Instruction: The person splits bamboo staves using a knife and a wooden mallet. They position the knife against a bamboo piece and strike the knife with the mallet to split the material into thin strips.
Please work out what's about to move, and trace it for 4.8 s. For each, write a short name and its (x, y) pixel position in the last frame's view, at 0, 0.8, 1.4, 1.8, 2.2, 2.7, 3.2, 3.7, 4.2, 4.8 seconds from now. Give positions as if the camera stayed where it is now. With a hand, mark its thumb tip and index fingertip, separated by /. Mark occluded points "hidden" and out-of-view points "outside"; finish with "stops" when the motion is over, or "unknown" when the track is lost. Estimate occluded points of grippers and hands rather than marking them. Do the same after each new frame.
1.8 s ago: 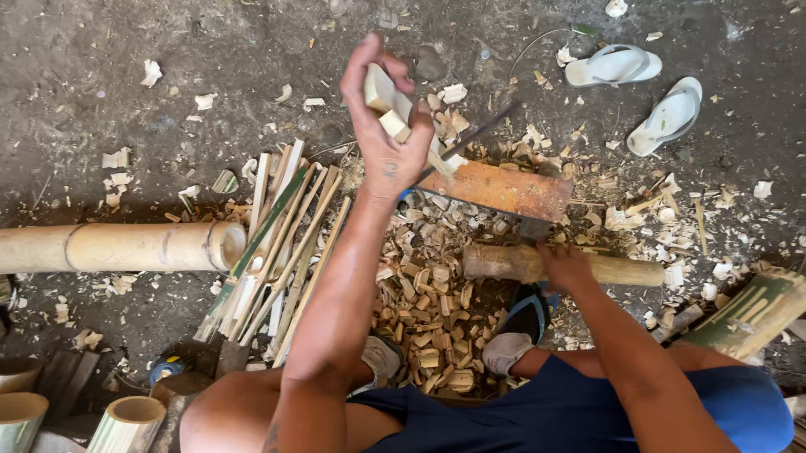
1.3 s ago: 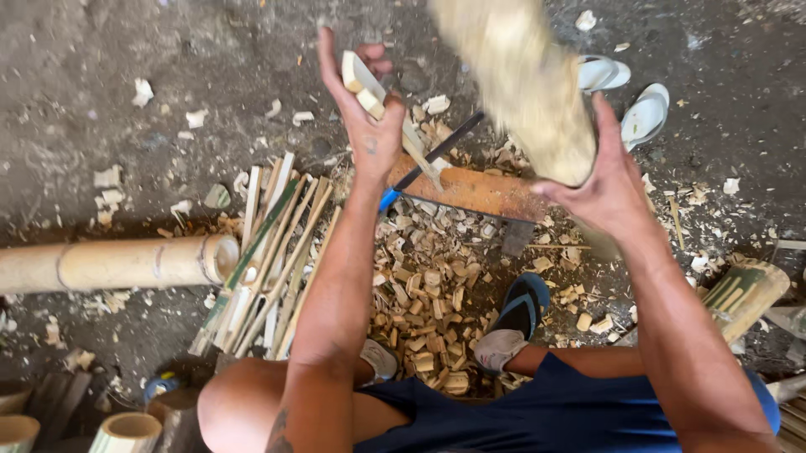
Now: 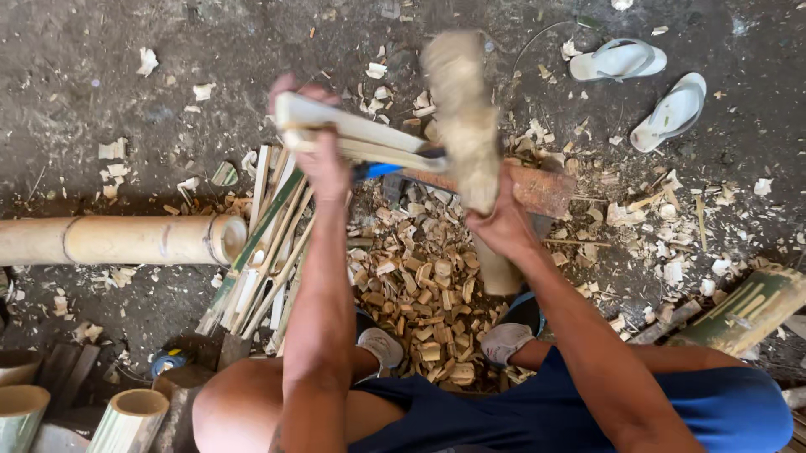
wooden log mallet: (474, 157) (520, 123) (526, 219) (478, 238) stops
blue-handled knife: (409, 164) (413, 174) (428, 178) (448, 190) (464, 200) (471, 220) (433, 210) (379, 273) (505, 158) (513, 150)
split bamboo stave: (353, 136) (373, 165) (384, 173) (400, 170) (478, 111) (523, 105) (289, 213) (312, 277) (398, 206) (463, 158)
left hand: (345, 136)/(302, 91) (341, 169)/(297, 125) (356, 174)/(297, 144) (429, 152)/(351, 133) (514, 91)/(491, 67) (549, 112)/(526, 79) (310, 78)/(282, 92) (353, 138)/(334, 132) (410, 97)/(420, 45) (483, 169)/(481, 136)
right hand: (478, 219)/(518, 151) (510, 187)/(558, 130) (492, 246)/(535, 223) (431, 190)/(404, 178) (456, 235)/(460, 225) (468, 232)/(480, 224) (442, 259)/(451, 256) (391, 297)/(392, 288) (496, 221)/(508, 206) (507, 233)/(521, 186)

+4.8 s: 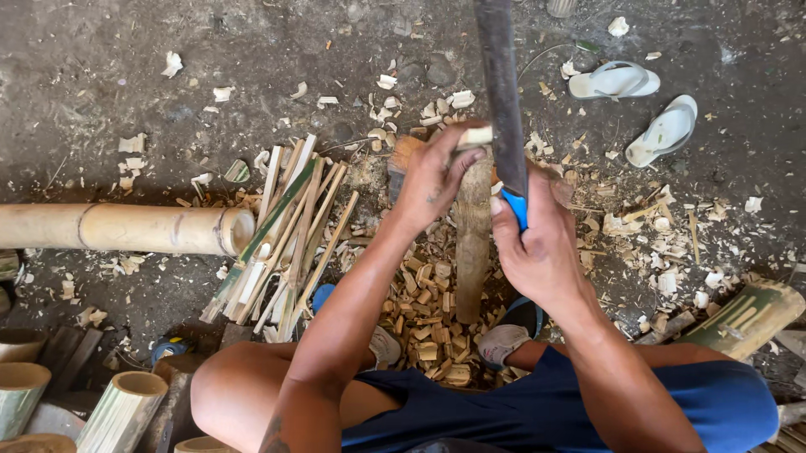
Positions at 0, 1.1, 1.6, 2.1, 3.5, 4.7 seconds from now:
blue-handled knife: (506, 126) (526, 84) (515, 65) (466, 130) (437, 176) (373, 230)
split bamboo stave: (463, 140) (474, 127) (473, 138) (447, 116) (476, 85) (291, 184)
left hand: (481, 151)/(480, 119) (462, 145)/(463, 130) (445, 147)/(427, 120) outside/(402, 2) (489, 96)/(491, 80) (320, 206)/(298, 187)
right hand: (499, 204)/(512, 159) (529, 181)/(546, 170) (527, 143)/(544, 133) (478, 142)/(490, 133) (442, 187)/(449, 160) (376, 259)/(381, 257)

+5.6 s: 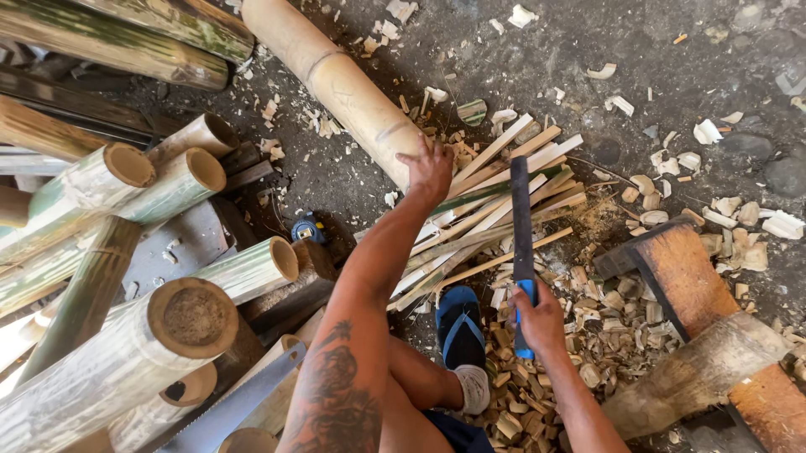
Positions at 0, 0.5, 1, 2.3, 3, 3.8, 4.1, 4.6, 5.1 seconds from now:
blue-handled knife: (523, 252) (527, 304) (611, 229) (638, 316) (706, 239) (687, 232) outside outside outside
thick tan bamboo pole: (340, 88) (497, 207) (594, 346) (695, 310) (580, 215) (653, 193) (682, 179) (682, 189) (674, 201)
left hand: (438, 175)/(450, 145) (635, 266)/(647, 262) outside outside/(757, 430) (657, 303)/(637, 237) outside outside outside outside
right hand: (516, 290)/(515, 287) (509, 304)/(514, 292) (534, 320)/(545, 316) (609, 326)/(655, 305) (651, 339)/(685, 321) (665, 295)/(687, 284) (720, 307)/(752, 297) (699, 303)/(733, 294) (685, 302)/(729, 293)

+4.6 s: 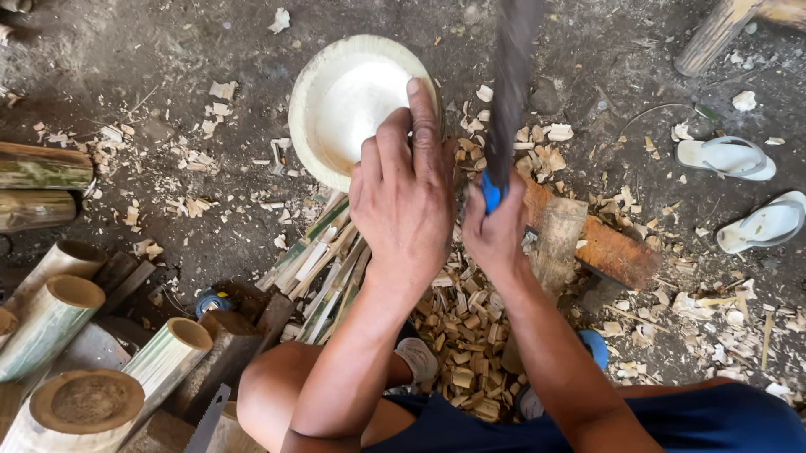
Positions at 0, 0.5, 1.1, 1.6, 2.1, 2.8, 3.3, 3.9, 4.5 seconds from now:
blue-handled knife: (505, 113) (505, 114) (467, 206) (462, 199) (480, 223) (463, 203) (467, 206) (438, 210) (488, 233)
thick tan bamboo pole: (370, 120) (371, 127) (374, 138) (374, 129) (361, 181) (349, 182) (351, 198) (332, 190) (342, 176)
left hand: (447, 146)/(410, 96) (442, 157)/(409, 102) (420, 156)/(390, 105) (416, 143)/(382, 91) (285, 199)/(271, 188) (374, 218)/(298, 209) (376, 211)/(286, 218) (353, 204)/(277, 240) (364, 210)/(270, 187)
right hand: (473, 193)/(487, 178) (474, 199)/(491, 180) (464, 235)/(476, 224) (470, 252)/(486, 233) (479, 250)/(490, 246) (464, 230)/(473, 212) (460, 236)/(470, 227) (454, 243)/(462, 237) (488, 260)/(500, 250)

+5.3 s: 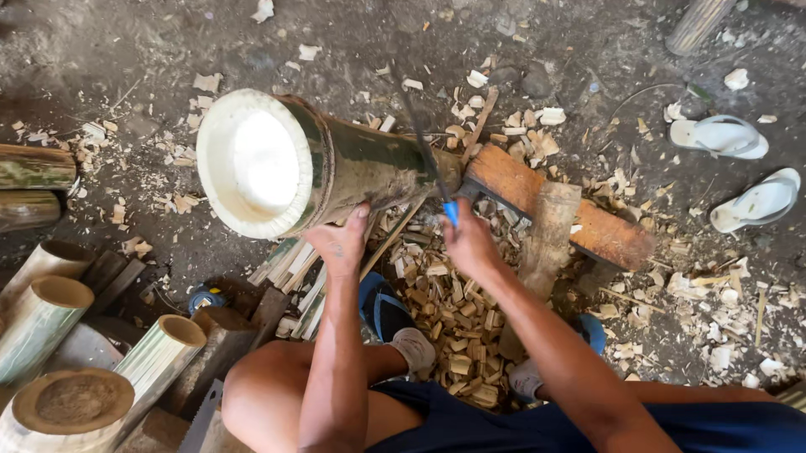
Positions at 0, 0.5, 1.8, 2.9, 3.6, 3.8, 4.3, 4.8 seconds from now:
blue-handled knife: (426, 151) (445, 177) (370, 137) (466, 194) (401, 135) (457, 171) (445, 167) (468, 195)
thick tan bamboo pole: (340, 166) (305, 159) (351, 167) (339, 175) (342, 160) (333, 161) (317, 180) (332, 165)
left hand: (356, 206)/(319, 208) (324, 191)/(220, 205) (383, 201)/(353, 183) (363, 200)/(296, 189) (373, 209)/(327, 180) (371, 202)/(322, 185) (349, 204)/(280, 202) (365, 214)/(293, 177)
right hand: (453, 228)/(459, 208) (459, 229)/(467, 218) (434, 219)/(439, 202) (464, 220)/(477, 211) (452, 209)/(456, 197) (468, 215)/(473, 206) (463, 211)/(464, 195) (482, 236)/(489, 213)

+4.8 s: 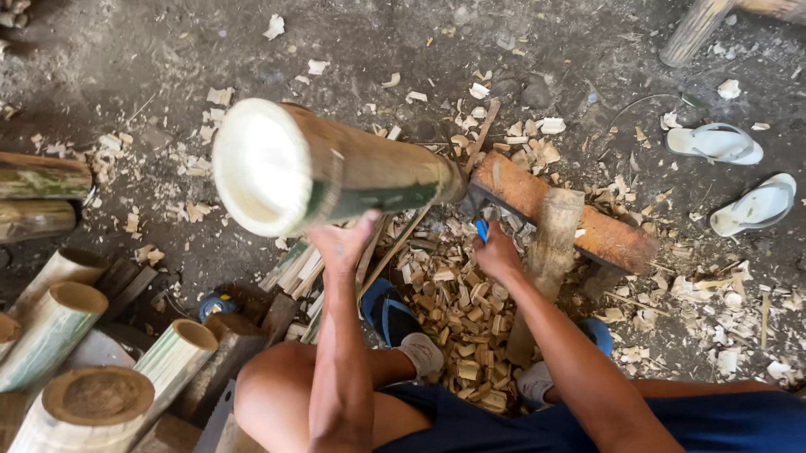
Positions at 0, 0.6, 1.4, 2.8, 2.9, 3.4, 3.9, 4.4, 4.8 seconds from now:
blue-handled knife: (471, 204) (371, 165) (425, 198) (435, 183) (470, 215) (448, 215) (419, 170) (484, 233) (467, 209)
thick tan bamboo pole: (343, 171) (327, 172) (336, 181) (348, 173) (345, 173) (333, 177) (343, 172) (322, 194) (332, 177)
left hand: (374, 217)/(305, 184) (356, 197)/(275, 197) (372, 202)/(305, 209) (367, 217)/(316, 195) (370, 216)/(320, 200) (356, 206)/(284, 196) (376, 208)/(361, 201) (343, 209)/(273, 225) (349, 219)/(303, 189)
right hand: (485, 243)/(491, 221) (439, 236)/(443, 217) (446, 236)/(448, 220) (463, 240)/(468, 229) (472, 245)/(478, 235) (458, 250)/(462, 238) (454, 239)/(458, 226) (483, 263)/(496, 248) (479, 254)/(484, 240)

